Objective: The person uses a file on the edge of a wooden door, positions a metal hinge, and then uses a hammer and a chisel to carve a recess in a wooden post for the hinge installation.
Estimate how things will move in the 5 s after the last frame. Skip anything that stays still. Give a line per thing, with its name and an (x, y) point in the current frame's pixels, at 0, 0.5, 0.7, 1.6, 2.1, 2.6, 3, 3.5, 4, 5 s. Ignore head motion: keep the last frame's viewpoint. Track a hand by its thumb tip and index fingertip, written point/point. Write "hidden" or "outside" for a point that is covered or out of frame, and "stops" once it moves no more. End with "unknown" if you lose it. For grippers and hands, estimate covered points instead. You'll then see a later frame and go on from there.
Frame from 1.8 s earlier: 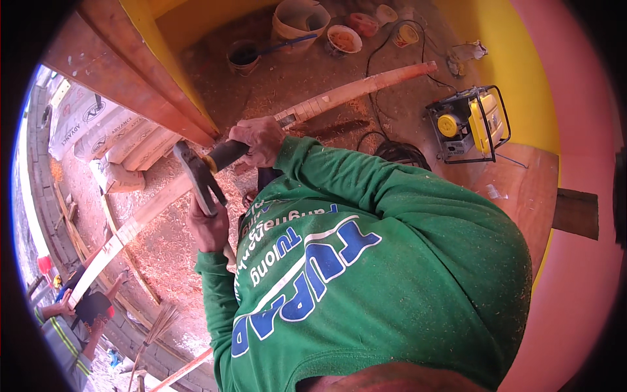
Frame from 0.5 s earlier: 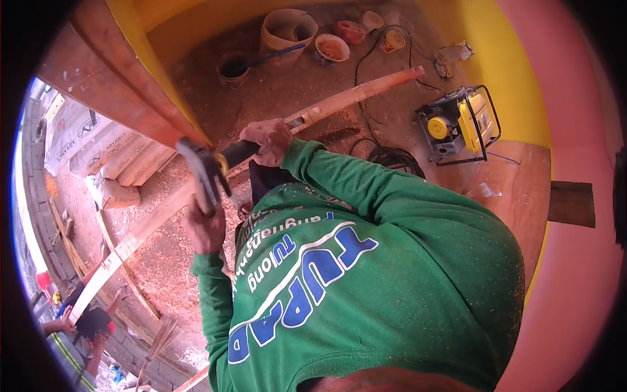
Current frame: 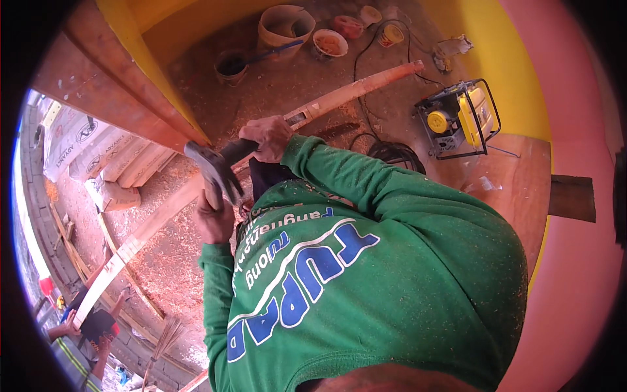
claw hammer: (216, 178) (220, 179) (215, 188) (168, 226) (163, 216) (148, 234) (189, 191) (154, 242) (190, 188) (200, 195)
chisel with black and yellow handle: (251, 144) (253, 144) (255, 144) (226, 166) (220, 158) (224, 161) (228, 157) (227, 156) (230, 148) (258, 125)
left hand: (220, 202)/(211, 193) (223, 200)/(215, 192) (230, 199)/(223, 189) (192, 223)/(187, 224) (191, 215)/(186, 211) (185, 230)/(175, 226) (201, 217)/(196, 215) (196, 224)/(187, 213) (205, 211)/(200, 206) (216, 215)/(211, 207)
right hand: (253, 146)/(247, 137) (251, 147)/(246, 138) (253, 148)/(248, 139) (226, 171)/(215, 160) (223, 161)/(214, 149) (228, 165)/(221, 153) (225, 162)/(217, 150) (224, 159)/(219, 149) (230, 153)/(223, 143) (254, 131)/(248, 120)

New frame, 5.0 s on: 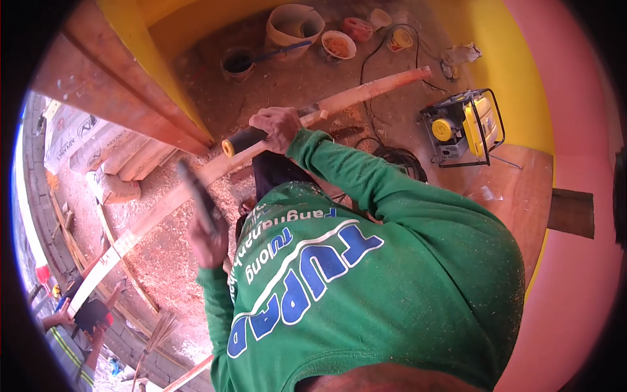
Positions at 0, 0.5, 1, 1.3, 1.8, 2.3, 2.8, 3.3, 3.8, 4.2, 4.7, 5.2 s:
claw hammer: (200, 198) (149, 240) (197, 191) (194, 214) (176, 192) (205, 175) (169, 210) (202, 177) (205, 172) (189, 184) (200, 186) (197, 188)
chisel with black and yellow handle: (262, 130) (244, 153) (238, 147) (234, 146) (239, 142) (245, 141) (236, 157) (245, 141) (246, 141) (250, 138) (243, 143) (248, 138)
left hand: (215, 218)/(210, 211) (190, 227)/(182, 227) (207, 217)/(199, 208) (208, 213)/(206, 211) (203, 206)/(198, 202) (214, 203)/(207, 193) (203, 210)/(197, 210) (213, 203)/(207, 198) (217, 201)/(214, 193) (210, 192)/(202, 185) (219, 196)/(212, 194) (218, 200)/(210, 197)
right hand: (256, 136)/(251, 124) (245, 158)/(238, 144) (236, 151)/(232, 139) (236, 146)/(230, 138) (239, 146)/(233, 134) (245, 142)/(241, 131) (237, 156)/(231, 144) (244, 144)/(240, 133) (247, 144)/(242, 135) (246, 140)/(242, 132) (245, 145)/(237, 134) (245, 139)/(243, 130)

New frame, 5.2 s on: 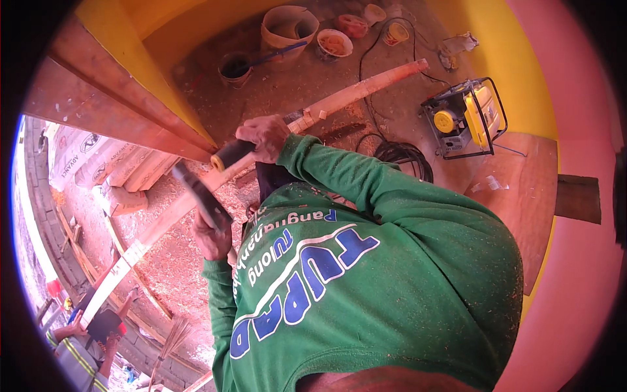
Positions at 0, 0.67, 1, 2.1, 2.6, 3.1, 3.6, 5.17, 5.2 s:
claw hammer: (203, 197) (212, 182) (206, 184) (200, 205) (201, 221) (186, 219) (204, 205) (180, 223) (179, 225)
chisel with black and yellow handle: (250, 145) (249, 142) (253, 142) (238, 169) (240, 165) (246, 154) (244, 159) (248, 166) (248, 166)
left hand: (224, 207)/(216, 205) (225, 205)/(218, 195) (220, 205)/(212, 200) (217, 225)/(211, 220) (217, 221)/(213, 214) (209, 231)/(202, 227) (213, 224)/(208, 218) (204, 230)/(199, 234) (204, 230)/(199, 235)
right hand: (247, 146)/(244, 137) (248, 146)/(242, 134) (248, 149)/(241, 139) (238, 174)/(232, 163) (239, 168)/(232, 159) (245, 158)/(238, 149) (244, 162)/(237, 152) (246, 173)/(238, 162) (245, 172)/(238, 161)

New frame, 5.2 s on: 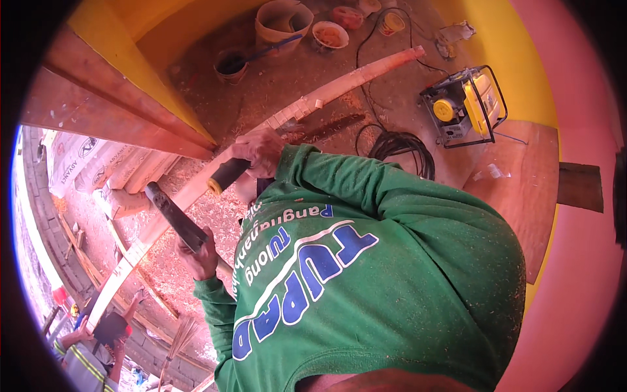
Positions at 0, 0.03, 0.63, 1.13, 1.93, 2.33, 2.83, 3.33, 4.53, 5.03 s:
claw hammer: (180, 220) (179, 223) (204, 195) (215, 182) (168, 248) (192, 208) (162, 261) (188, 205) (200, 201) (204, 188)
chisel with black and yellow handle: (246, 160) (246, 160) (249, 156) (256, 148) (227, 172) (230, 170) (230, 168) (231, 164) (255, 142) (244, 153)
left hand: (204, 226)/(199, 232) (204, 227)/(199, 232) (221, 209)/(216, 200) (228, 195)/(222, 192) (199, 238)/(192, 239) (209, 225)/(201, 220) (200, 231)/(197, 230) (205, 227)/(201, 222) (216, 211)/(211, 207) (217, 212)/(211, 204)
right hand: (244, 168)/(236, 157) (243, 167)/(235, 155) (248, 160)/(241, 151) (253, 154)/(247, 145) (227, 175)/(215, 167) (229, 174)/(217, 162) (229, 171)/(221, 162) (230, 169)/(222, 158) (249, 146)/(244, 136) (245, 157)/(238, 147)

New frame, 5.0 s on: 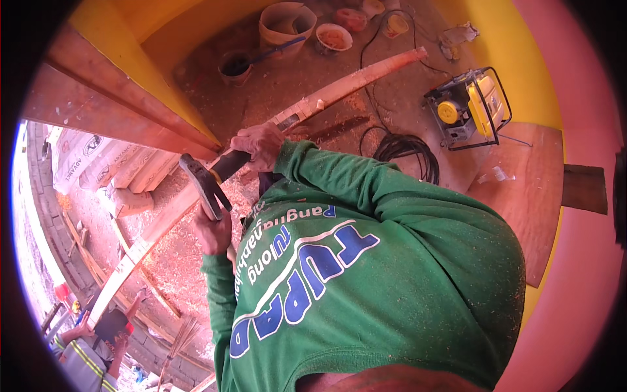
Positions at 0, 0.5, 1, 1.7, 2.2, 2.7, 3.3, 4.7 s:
claw hammer: (206, 187) (195, 202) (196, 198) (209, 182) (173, 230) (199, 208) (212, 195) (215, 186)
chisel with black and yellow handle: (246, 153) (249, 148) (253, 141) (258, 139) (248, 169) (249, 159) (250, 160) (258, 149)
left hand: (218, 210)/(213, 203) (224, 207)/(220, 196) (222, 199)/(215, 191) (228, 195)/(222, 185) (209, 227)/(201, 227) (227, 212)/(221, 206) (226, 211)/(219, 202) (230, 200)/(223, 191)
right hand: (247, 157)/(239, 147) (249, 148)/(242, 139) (252, 143)/(245, 134) (257, 143)/(248, 133) (246, 172)/(240, 163) (248, 166)/(238, 153) (250, 162)/(240, 152) (258, 156)/(247, 145)

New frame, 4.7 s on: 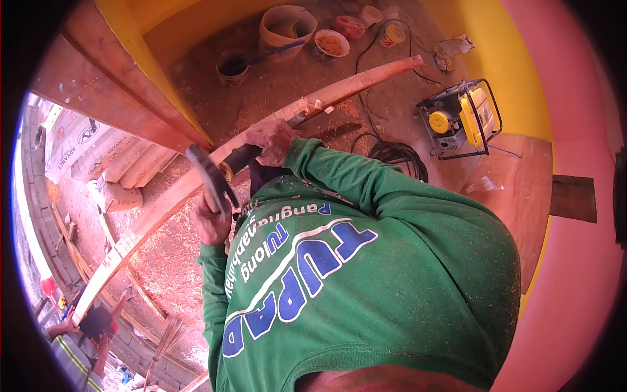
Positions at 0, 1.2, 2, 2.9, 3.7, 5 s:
claw hammer: (212, 182) (200, 211) (181, 198) (184, 182) (194, 176) (193, 187)
chisel with black and yellow handle: (258, 147) (302, 56) (221, 149) (234, 134) (255, 127) (234, 149)
left hand: (226, 197)/(219, 188) (220, 225)/(215, 225) (206, 210)/(199, 208) (207, 200)/(202, 192) (216, 192)/(211, 190) (215, 207)/(205, 202)
right hand: (257, 154)/(246, 142) (279, 70)/(287, 68) (221, 149)/(216, 140) (229, 137)/(228, 127) (246, 134)/(242, 122) (235, 153)/(231, 141)

